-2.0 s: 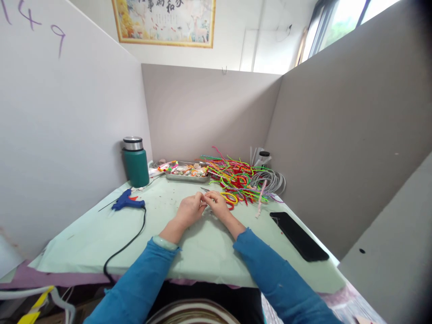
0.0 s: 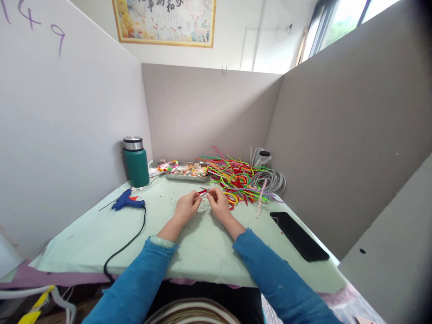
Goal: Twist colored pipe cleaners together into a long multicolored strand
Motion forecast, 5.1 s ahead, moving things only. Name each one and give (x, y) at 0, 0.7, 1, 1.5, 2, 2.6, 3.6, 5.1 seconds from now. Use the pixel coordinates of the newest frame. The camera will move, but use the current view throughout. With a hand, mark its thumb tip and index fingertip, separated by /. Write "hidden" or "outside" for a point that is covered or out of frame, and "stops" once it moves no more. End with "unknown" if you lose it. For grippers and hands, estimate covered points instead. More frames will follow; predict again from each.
red, yellow and pink pipe cleaner loop: (201, 193) (203, 200) (203, 199) (201, 194) (195, 195) (192, 194) (201, 192) (203, 203)
right hand: (209, 196)/(207, 193) (209, 204)/(202, 205) (205, 199)/(202, 206) (206, 196)/(205, 199) (205, 197)/(206, 201) (204, 199)/(205, 202) stops

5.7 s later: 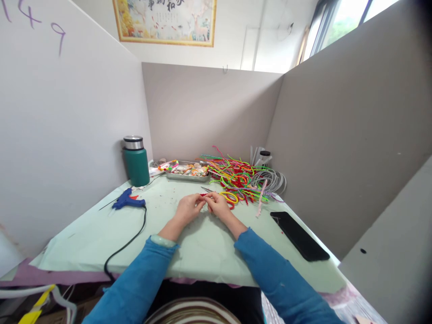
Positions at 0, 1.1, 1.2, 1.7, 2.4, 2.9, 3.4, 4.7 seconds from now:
red, yellow and pink pipe cleaner loop: (202, 195) (199, 193) (200, 193) (200, 192) (202, 194) (189, 190) (192, 189) (201, 187)
right hand: (205, 198)/(205, 200) (205, 199)/(204, 198) (206, 198)/(205, 199) (206, 196)/(207, 199) (204, 197)/(205, 201) (204, 198)/(205, 202) (207, 194)/(209, 199) (211, 193)/(214, 199)

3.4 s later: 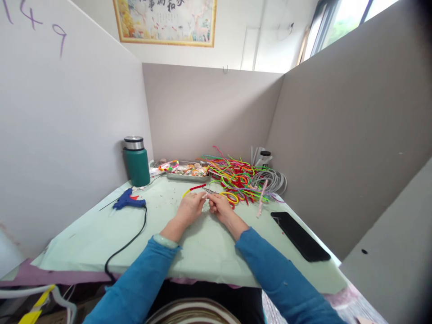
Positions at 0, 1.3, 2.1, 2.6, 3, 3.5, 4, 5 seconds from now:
pale pink twisted strand: (261, 198) (261, 198) (261, 198) (261, 198) (261, 198) (261, 198) (261, 198) (269, 216)
left hand: (205, 200)/(207, 195) (200, 202)/(200, 201) (201, 204)/(199, 204) (203, 205)/(201, 204) (204, 201)/(206, 200) (202, 201)/(201, 203) (201, 200)/(202, 201) (204, 209)/(202, 208)
right hand: (208, 195)/(210, 199) (212, 194)/(215, 199) (212, 195)/(214, 200) (210, 196)/(212, 199) (206, 198)/(207, 203) (206, 198)/(207, 206) (242, 186)/(239, 187) (252, 179)/(249, 181)

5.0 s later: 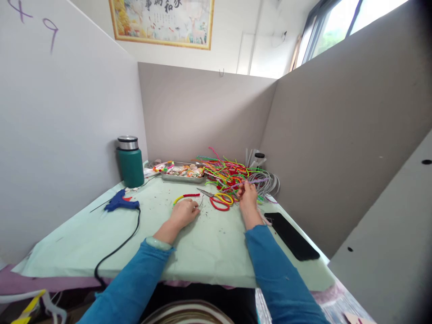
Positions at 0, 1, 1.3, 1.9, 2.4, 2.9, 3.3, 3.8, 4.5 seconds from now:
lavender pipe cleaners: (246, 184) (200, 200) (204, 193) (195, 180) (209, 191) (214, 189) (222, 186) (221, 186) (222, 190)
left hand: (199, 210)/(197, 209) (201, 201)/(199, 201) (201, 198)/(200, 202) (191, 189)/(192, 192) (204, 201)/(203, 203) (203, 203)/(204, 204) (203, 202)/(206, 206) (200, 200)/(201, 202) (199, 200)/(200, 203)
right hand: (246, 180)/(243, 182) (203, 203)/(197, 194) (214, 196)/(211, 186) (222, 191)/(220, 192) (212, 189)/(211, 195) (208, 191)/(207, 196) (214, 188)/(212, 192) (207, 193)/(208, 201) (203, 197)/(203, 200)

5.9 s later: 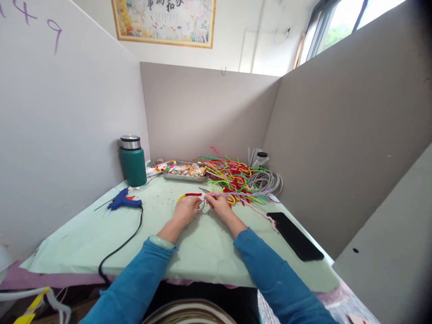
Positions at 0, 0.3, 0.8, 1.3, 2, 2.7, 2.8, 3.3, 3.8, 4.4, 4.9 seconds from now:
lavender pipe cleaners: (230, 193) (230, 186) (228, 187) (219, 176) (222, 179) (217, 187) (217, 189) (213, 187) (209, 189) (211, 191) (213, 191)
left hand: (201, 203)/(201, 207) (204, 202)/(205, 207) (203, 202)/(202, 198) (199, 199)/(200, 199) (204, 203)/(204, 207) (205, 201)/(202, 202) (205, 201)/(202, 202) (206, 204)/(202, 208) (206, 202)/(203, 207) (203, 199)/(198, 203) (207, 205)/(204, 210)

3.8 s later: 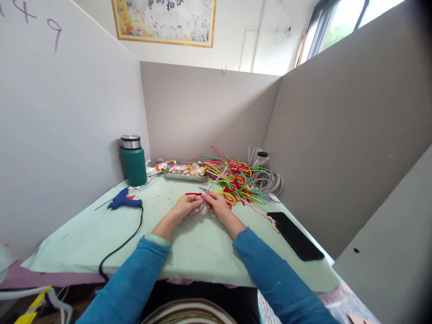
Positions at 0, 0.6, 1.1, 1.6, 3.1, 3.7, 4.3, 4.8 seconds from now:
lavender pipe cleaners: (209, 188) (211, 191) (213, 190) (210, 190) (205, 197) (206, 197) (193, 211) (184, 219)

